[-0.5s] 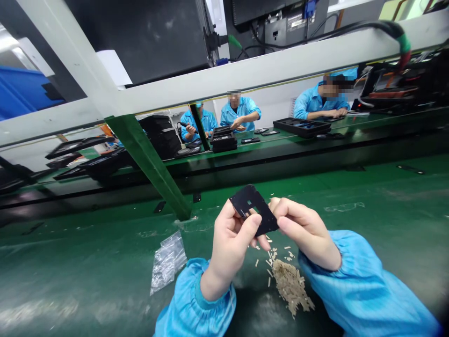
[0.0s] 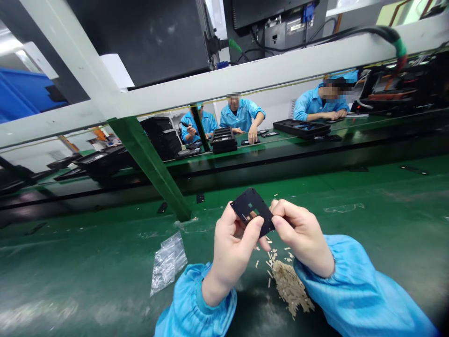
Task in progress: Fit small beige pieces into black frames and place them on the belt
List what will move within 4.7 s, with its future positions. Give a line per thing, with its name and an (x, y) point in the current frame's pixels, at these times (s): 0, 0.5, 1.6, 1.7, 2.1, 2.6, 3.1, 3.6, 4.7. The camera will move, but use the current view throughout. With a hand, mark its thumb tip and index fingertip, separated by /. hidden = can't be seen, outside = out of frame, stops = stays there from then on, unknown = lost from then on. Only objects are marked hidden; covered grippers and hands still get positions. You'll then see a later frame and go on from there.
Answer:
black plastic frame: (253, 212) (254, 201) (267, 195) (269, 197) (270, 195) (299, 194) stops
left hand: (261, 216)/(256, 217) (253, 201)/(249, 201) (246, 229)/(248, 223) (245, 228)/(248, 225) (246, 221)/(248, 223) (246, 206)/(247, 209) (253, 205)/(253, 208) (255, 208)/(255, 214) (254, 208)/(255, 213)
right hand: (271, 216)/(286, 232) (265, 212)/(276, 222) (271, 204)/(274, 197) (272, 203)/(276, 196) (270, 205)/(270, 197) (261, 202)/(260, 202) (256, 203)/(256, 207) (254, 210)/(258, 211) (259, 205)/(258, 210)

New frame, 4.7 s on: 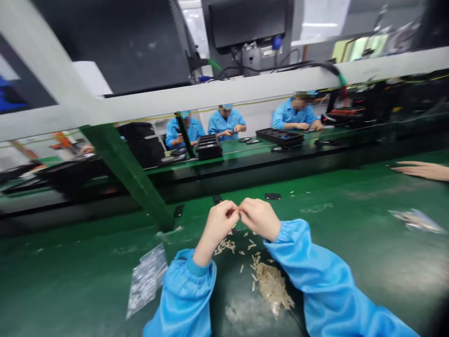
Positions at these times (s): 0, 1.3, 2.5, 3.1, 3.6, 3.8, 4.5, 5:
black plastic frame: (179, 211) (179, 211) (179, 211) (197, 206) (194, 210) (195, 203) (223, 201) (224, 208)
small beige piece: (239, 209) (237, 211) (236, 214) (239, 210) (238, 210) (237, 210) (247, 189) (245, 210)
left hand: (235, 213)/(237, 218) (235, 215)/(233, 221) (234, 211)/(233, 216) (209, 214)/(205, 210) (197, 210)/(198, 208) (202, 201)/(199, 202) (237, 209)/(238, 212) (236, 218)/(238, 227)
right hand: (240, 210)/(239, 215) (239, 211)/(241, 218) (241, 210)/(240, 217) (243, 209)/(243, 216) (243, 210)/(242, 217) (242, 211)/(241, 218) (249, 204)/(251, 193) (250, 210)/(253, 216)

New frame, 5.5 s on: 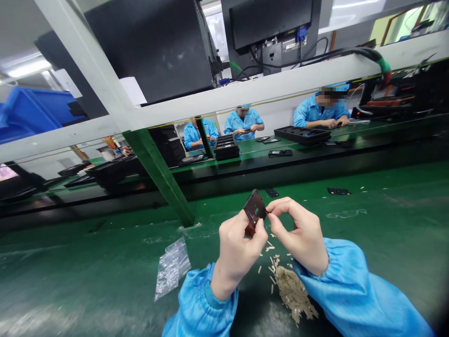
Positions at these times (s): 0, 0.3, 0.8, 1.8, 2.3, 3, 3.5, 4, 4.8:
black plastic frame: (255, 209) (255, 208) (257, 209) (253, 208) (254, 209) (254, 211) (252, 219) (256, 217) (261, 214)
left hand: (258, 221)/(261, 225) (255, 219)/(259, 223) (255, 219)/(257, 228) (255, 222)/(260, 226) (256, 223)/(258, 230) (252, 222)/(258, 221) (248, 227)/(253, 231) (253, 224)/(254, 229) (262, 221)/(265, 228)
right hand: (273, 213)/(275, 222) (271, 215)/(275, 223) (268, 215)/(274, 221) (269, 216)/(276, 223) (269, 219)/(276, 226) (273, 223)/(279, 232) (270, 233)/(281, 243) (270, 231)/(275, 237) (275, 229)/(280, 238)

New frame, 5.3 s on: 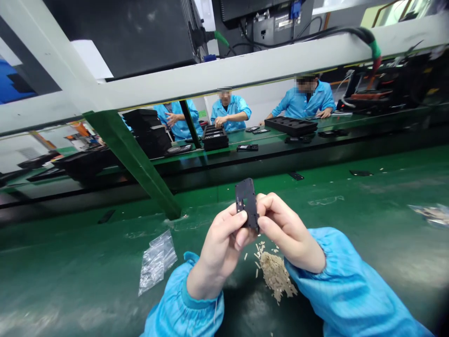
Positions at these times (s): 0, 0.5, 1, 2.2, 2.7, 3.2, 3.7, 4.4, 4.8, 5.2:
black plastic frame: (247, 204) (242, 205) (241, 205) (246, 230) (250, 224) (262, 189) (256, 190) (259, 189) stops
left hand: (248, 210)/(254, 218) (252, 209)/(251, 220) (252, 209)/(250, 219) (258, 249)/(265, 255) (256, 243)/(257, 241) (241, 216)/(243, 224) (237, 219)/(238, 217) (236, 215)/(235, 217) (236, 212)/(236, 213) (238, 215)/(238, 215)
right hand: (260, 216)/(263, 224) (262, 216)/(261, 217) (259, 221)/(257, 212) (275, 246)/(285, 268) (280, 235)/(278, 251) (273, 189)/(274, 193) (269, 198)/(265, 194) (253, 203)/(251, 202) (242, 213)/(240, 213) (244, 207)/(241, 209)

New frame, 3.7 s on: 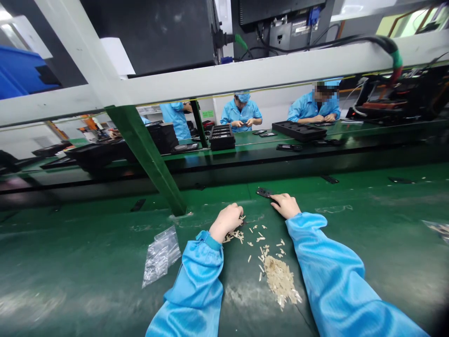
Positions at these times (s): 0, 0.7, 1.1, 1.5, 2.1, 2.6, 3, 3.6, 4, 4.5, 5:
small beige piece: hidden hidden (243, 212) (245, 209) (251, 203) (252, 201) (252, 199) (253, 201) (255, 202) (253, 205) (250, 203)
left hand: (242, 220)/(243, 218) (241, 217)/(239, 218) (241, 214)/(240, 215) (243, 216)/(243, 216) (253, 205)/(249, 208) (251, 202)/(248, 206) (248, 204)/(249, 209) (249, 205)/(252, 210) (248, 207)/(249, 211) (250, 208)/(251, 213) (246, 206)/(245, 208)
right hand: (273, 202)/(270, 198) (258, 205)/(255, 204) (246, 214)/(245, 214) (250, 209)/(247, 210) (257, 200)/(254, 206) (253, 205)/(250, 203) (254, 202)/(250, 201) (257, 202)/(255, 207) (264, 201)/(267, 210) (256, 205)/(257, 209) (266, 201)/(268, 212)

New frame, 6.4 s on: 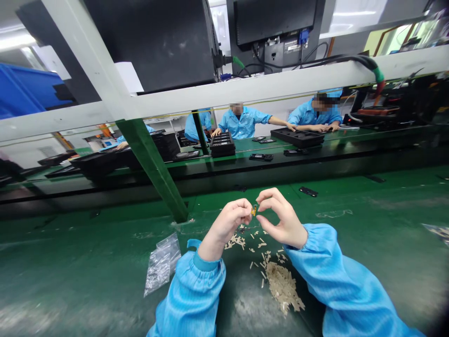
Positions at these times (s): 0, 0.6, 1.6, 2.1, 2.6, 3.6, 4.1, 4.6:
black plastic frame: (159, 211) (159, 211) (198, 203) (203, 202) (210, 202) (211, 198) (248, 189) (257, 203)
small beige piece: (254, 212) (255, 212) (255, 203) (253, 203) (251, 205) (252, 206) (266, 201) (268, 206)
left hand: (252, 213)/(249, 215) (247, 210)/(248, 213) (210, 208)/(208, 205) (210, 208)/(206, 205) (211, 208)/(208, 206) (211, 198)/(212, 197) (250, 199)/(247, 200) (260, 218)/(258, 226)
right hand: (260, 214)/(262, 216) (261, 210)/(259, 215) (259, 211)/(259, 216) (259, 212)/(258, 217) (258, 213)/(257, 218) (258, 212)/(258, 217) (270, 202)/(273, 208) (273, 206)/(276, 213)

